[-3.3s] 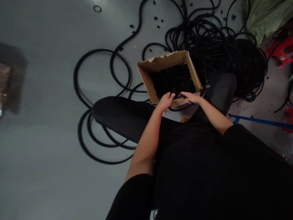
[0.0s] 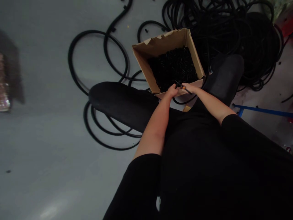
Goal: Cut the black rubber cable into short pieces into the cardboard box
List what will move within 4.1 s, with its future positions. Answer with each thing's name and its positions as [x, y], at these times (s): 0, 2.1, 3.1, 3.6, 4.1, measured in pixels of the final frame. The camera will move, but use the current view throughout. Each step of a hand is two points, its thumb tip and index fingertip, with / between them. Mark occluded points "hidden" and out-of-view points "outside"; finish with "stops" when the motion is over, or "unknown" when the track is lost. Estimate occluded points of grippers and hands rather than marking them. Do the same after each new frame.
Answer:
black rubber cable: [182, 103] hidden [181, 97] [180, 100] [177, 93]

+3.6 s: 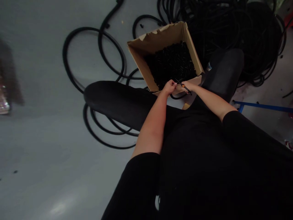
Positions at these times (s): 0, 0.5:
black rubber cable: [179, 98] [176, 90]
left hand: [176, 84]/[175, 85] [168, 73]/[168, 75]

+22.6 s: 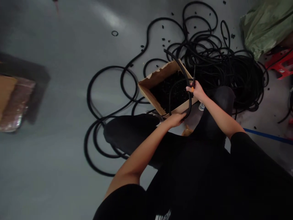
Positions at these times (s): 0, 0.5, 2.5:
black rubber cable: [189, 107] [198, 111] hidden
orange-handled scissors: [194, 81] [204, 76] [198, 115]
left hand: [183, 123]/[187, 118] [195, 131]/[201, 125] unknown
right hand: [182, 85]/[190, 84] [186, 81]/[195, 80] [196, 111]/[195, 114]

